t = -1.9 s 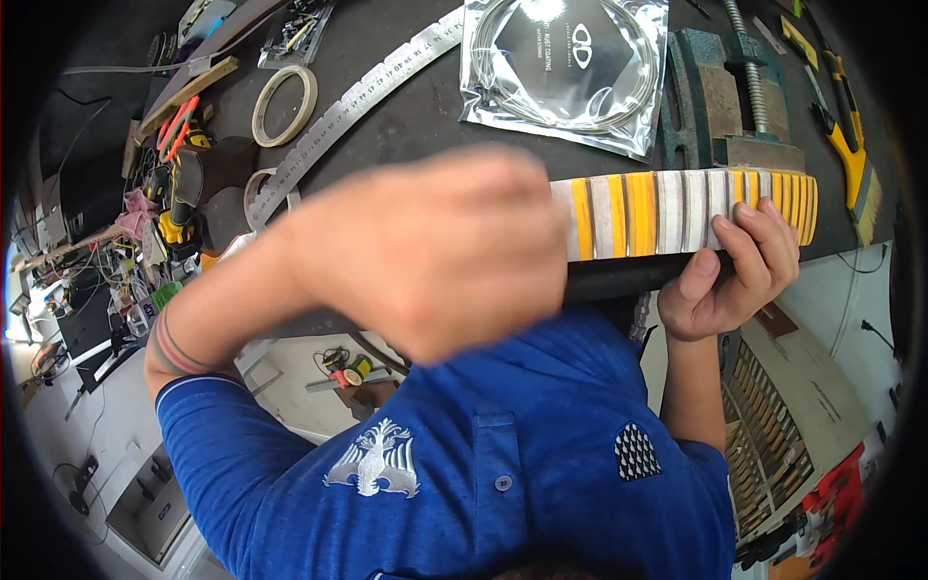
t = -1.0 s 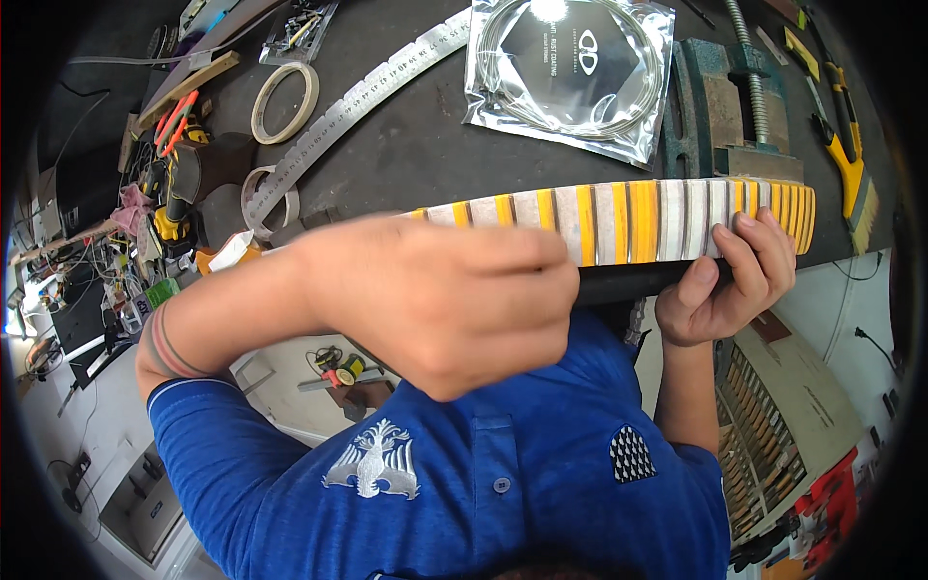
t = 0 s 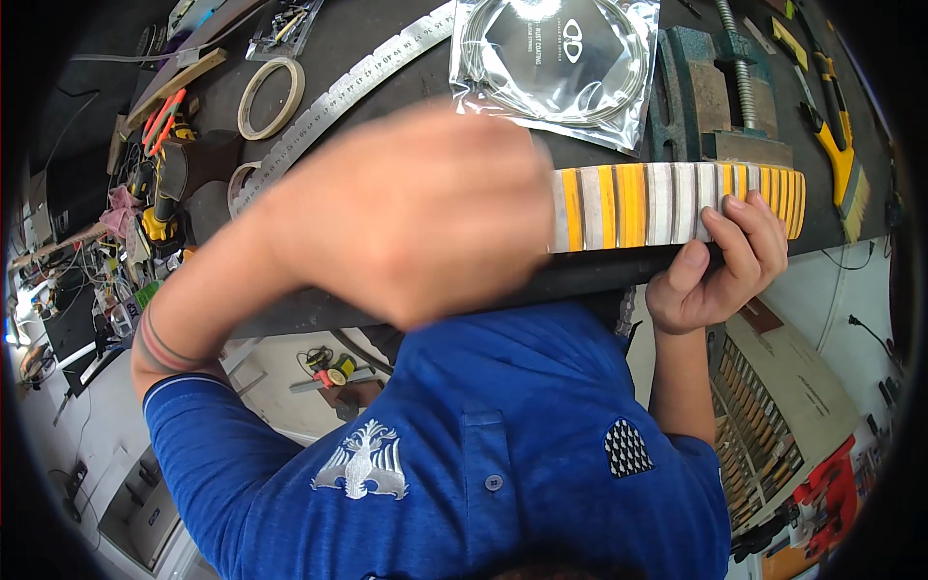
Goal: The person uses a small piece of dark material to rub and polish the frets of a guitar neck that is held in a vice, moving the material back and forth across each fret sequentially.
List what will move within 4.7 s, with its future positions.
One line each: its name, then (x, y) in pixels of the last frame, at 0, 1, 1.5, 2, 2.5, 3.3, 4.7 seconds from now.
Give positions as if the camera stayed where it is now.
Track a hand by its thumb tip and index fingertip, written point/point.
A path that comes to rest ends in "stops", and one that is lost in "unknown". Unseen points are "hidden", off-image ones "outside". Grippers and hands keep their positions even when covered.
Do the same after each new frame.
small dark piece of sandpaper: hidden (466, 355) (475, 348) (479, 338) (463, 226) hidden hidden
left hand: (486, 295)/(522, 265) (479, 360)/(495, 351) (496, 354)/(496, 350) (503, 351)/(503, 347) (474, 254)/(527, 246) (452, 260)/(487, 232) (440, 239)/(479, 208)
right hand: (692, 239)/(703, 206) (500, 340)/(519, 346) (528, 342)/(532, 351) (527, 347)/(535, 348) (596, 283)/(618, 288) (683, 236)/(697, 217) (688, 229)/(704, 215)

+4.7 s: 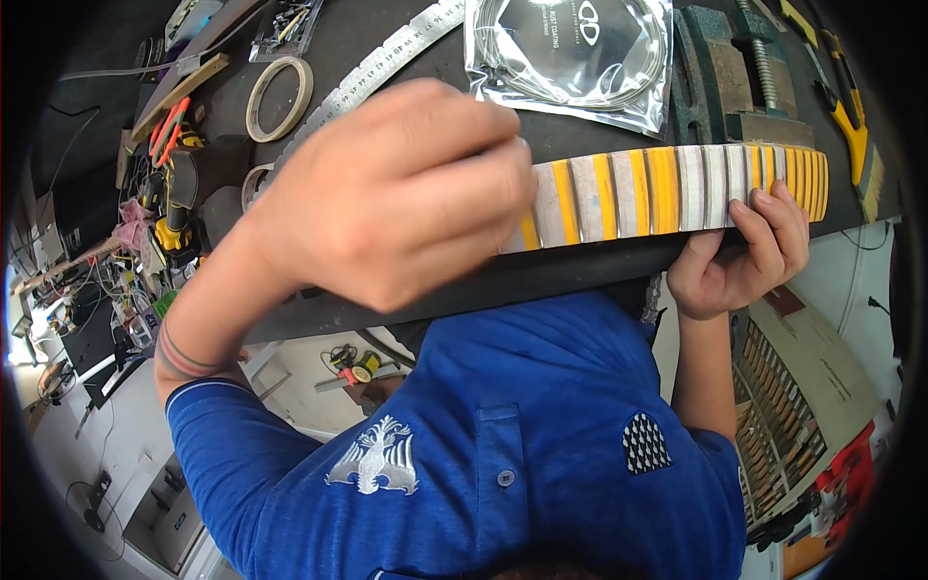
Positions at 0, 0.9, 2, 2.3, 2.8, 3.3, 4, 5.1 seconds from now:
left hand: (467, 232)/(507, 198) (503, 269)/(523, 244) (495, 273)/(532, 245) (473, 268)/(525, 227) (479, 260)/(522, 228) (482, 284)/(526, 247) (489, 260)/(530, 229) (332, 141)/(349, 128)
right hand: (715, 213)/(731, 199) (715, 215)/(731, 203) (716, 214)/(734, 201) (716, 212)/(731, 200) (719, 212)/(734, 201) (716, 209)/(734, 198) (718, 208)/(736, 199) (757, 186)/(758, 118)

